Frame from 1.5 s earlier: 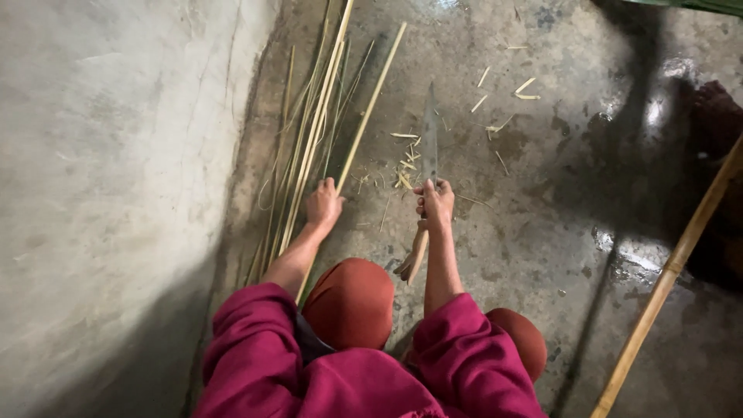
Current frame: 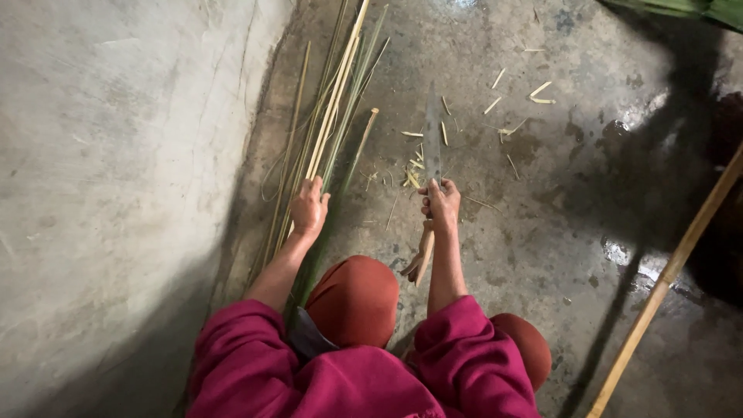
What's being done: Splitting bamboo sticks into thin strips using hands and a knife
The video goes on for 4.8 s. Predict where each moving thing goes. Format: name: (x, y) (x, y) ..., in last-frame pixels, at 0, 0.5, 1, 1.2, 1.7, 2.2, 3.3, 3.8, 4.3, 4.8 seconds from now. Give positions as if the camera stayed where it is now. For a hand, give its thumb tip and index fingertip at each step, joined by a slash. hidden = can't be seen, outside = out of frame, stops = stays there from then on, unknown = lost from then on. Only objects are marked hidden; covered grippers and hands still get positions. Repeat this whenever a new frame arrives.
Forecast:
long knife with wooden handle: (432, 182) (434, 184) (437, 177) (447, 171) (456, 126) (465, 125) (467, 118) stops
green and yellow bamboo stick: (325, 174) (342, 170) (359, 161) (364, 169) (370, 196) (387, 206) (395, 199) stops
left hand: (327, 196)/(320, 188) (339, 168)/(340, 168) (369, 131)/(374, 143) (379, 147)/(376, 153) (376, 184)/(381, 193) (393, 202)/(396, 212) (405, 171)/(415, 189) (430, 146)/(431, 152) stops
right hand: (435, 180)/(436, 180) (437, 181)/(439, 182) (441, 177)/(438, 179) (449, 167)/(446, 173) (445, 119)/(449, 135) (434, 120)/(460, 128) (441, 112)/(460, 124) (438, 115)/(467, 123) stops

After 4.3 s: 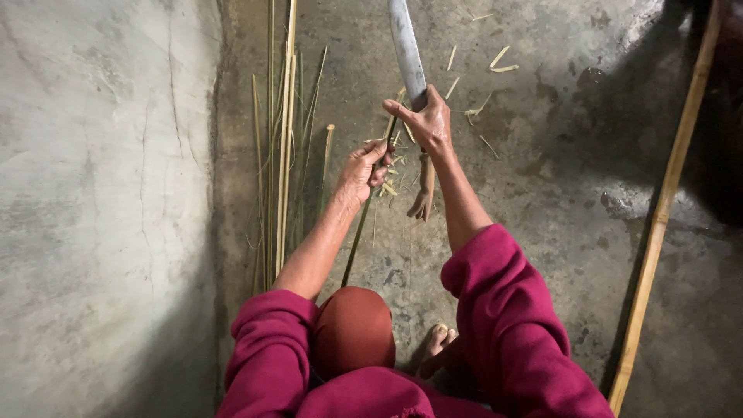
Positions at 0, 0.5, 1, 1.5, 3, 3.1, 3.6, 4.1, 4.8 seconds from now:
long knife with wooden handle: (418, 100) (417, 100) (414, 100) (410, 96) (414, 101) (416, 101) (423, 104) (394, 112) (392, 116)
left hand: (385, 139)/(389, 146) (384, 139)/(390, 148) (386, 141)/(391, 149) (386, 144)/(393, 151) (377, 149)/(395, 170) (383, 164)/(390, 175) (388, 157)/(389, 170) (379, 135)/(382, 144) (375, 148)/(369, 145)
right hand: (383, 104)/(415, 106) (383, 104)/(414, 108) (386, 102)/(407, 110) (390, 105)/(407, 108) (396, 109)/(404, 116) (399, 105)/(408, 114) (398, 111)/(413, 110) (375, 118)/(385, 125) (363, 130)/(384, 133)

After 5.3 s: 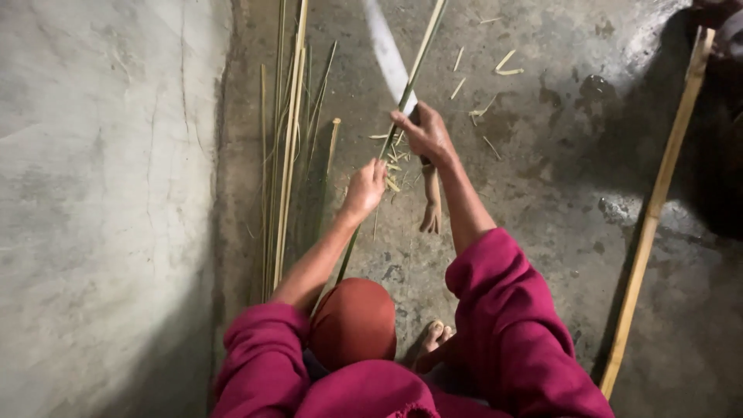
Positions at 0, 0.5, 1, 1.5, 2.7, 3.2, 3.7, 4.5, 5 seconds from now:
green and yellow bamboo stick: (371, 186) (373, 180) (372, 173) (377, 172) (379, 159) (386, 155) (385, 156) (384, 149) (378, 141)
left hand: (380, 165)/(384, 178) (390, 130)/(395, 145) (383, 141)/(389, 158) (381, 159)/(385, 172) (387, 139)/(389, 146) (393, 138)/(396, 151) (384, 161)/(390, 174) (377, 162)/(385, 175) (375, 141)/(380, 154)
right hand: (385, 118)/(402, 125) (386, 113)/(397, 124) (378, 121)/(394, 126) (394, 108)/(405, 117) (384, 113)/(402, 117) (394, 111)/(409, 118) (396, 111)/(412, 119) (393, 104)/(405, 113) (374, 120)/(392, 124)

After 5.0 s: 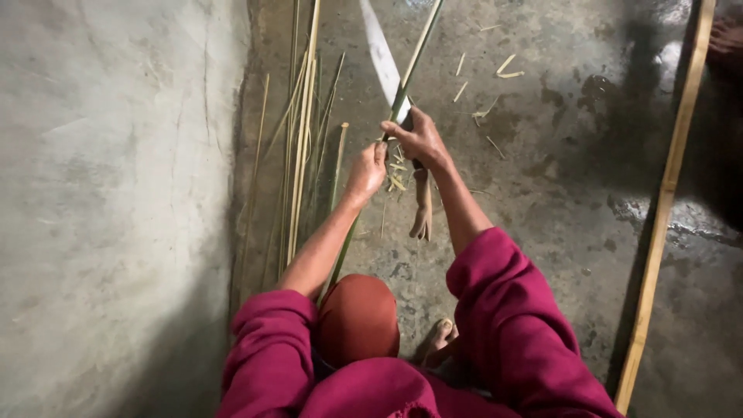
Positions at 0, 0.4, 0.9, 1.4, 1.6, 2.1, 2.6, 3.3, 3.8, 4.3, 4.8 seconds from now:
long knife with wooden handle: (404, 114) (406, 115) (395, 126) (396, 127) (397, 127) (404, 124) (402, 123) (412, 116) (389, 127) (407, 120) (392, 131)
left hand: (381, 146)/(385, 158) (379, 165)/(386, 177) (379, 150)/(384, 163) (371, 160)/(378, 179) (373, 157)/(379, 177) (374, 166)/(378, 184) (378, 168)/(382, 185) (381, 175)/(382, 189) (377, 150)/(380, 167) (380, 174)/(378, 197) (372, 195)/(374, 209)
right hand: (379, 124)/(397, 128) (388, 118)/(400, 124) (373, 133)/(387, 140) (374, 138)/(392, 140) (371, 141)/(392, 141) (373, 135)/(399, 137) (379, 134)/(397, 139) (388, 120)/(408, 128) (360, 137)/(385, 144) (372, 122)/(394, 129) (365, 139)/(388, 149)

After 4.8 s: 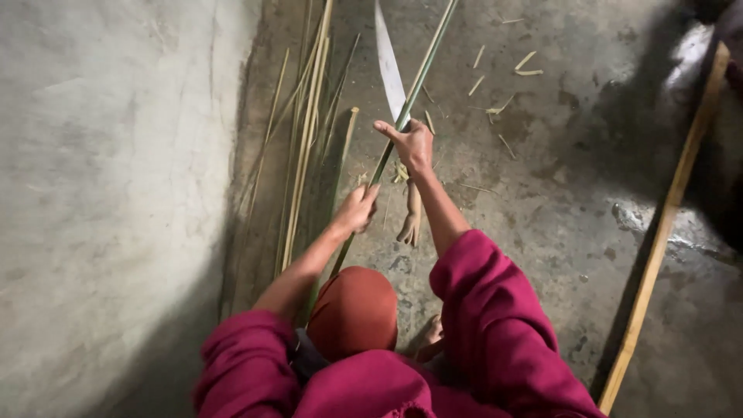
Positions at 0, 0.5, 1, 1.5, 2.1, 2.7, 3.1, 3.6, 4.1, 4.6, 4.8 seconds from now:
long knife with wooden handle: (403, 121) (414, 108) (415, 110) (413, 110) (413, 112) (392, 119) (407, 114) (404, 114) (397, 121) (400, 117) (407, 114)
green and yellow bamboo stick: (392, 142) (399, 129) (401, 128) (398, 131) (399, 133) (386, 134) (393, 133) (390, 130) (390, 133) (394, 130) (396, 129)
left hand: (378, 186)/(379, 200) (398, 137)/(397, 154) (396, 142)/(397, 155) (387, 152)/(389, 171) (388, 161)/(388, 177) (382, 141)/(385, 156) (386, 154)/(386, 169) (389, 139)/(388, 152) (389, 147)/(387, 161) (391, 143)/(388, 157) (380, 157)/(382, 170)
right hand: (374, 127)/(397, 138) (388, 103)/(405, 118) (390, 106)/(403, 122) (387, 108)/(403, 123) (387, 110)/(406, 127) (385, 113)/(399, 130) (387, 110)/(401, 128) (379, 114)/(395, 128) (375, 123)/(388, 138) (378, 117)/(392, 134) (383, 111)/(397, 128)

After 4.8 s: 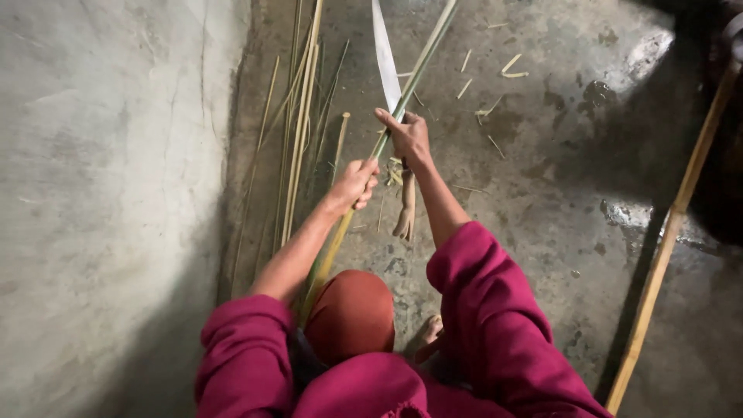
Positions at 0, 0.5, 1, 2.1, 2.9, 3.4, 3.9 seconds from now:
long knife with wooden handle: (398, 116) (398, 115) (395, 115) (392, 120) (414, 105) (414, 112) (394, 152)
green and yellow bamboo stick: (388, 131) (387, 130) (389, 120) (399, 100) (426, 75) (429, 72) (406, 58)
left hand: (373, 160)/(375, 172) (370, 156)/(375, 174) (378, 154)/(378, 167) (379, 146)/(378, 159) (422, 79)/(427, 88) (426, 57)/(433, 66) (404, 29)/(414, 45)
right hand: (374, 114)/(389, 130) (374, 114)/(389, 128) (373, 112)/(386, 128) (370, 121)/(386, 133) (416, 103)/(409, 123) (421, 110)/(409, 136) (404, 142)/(403, 168)

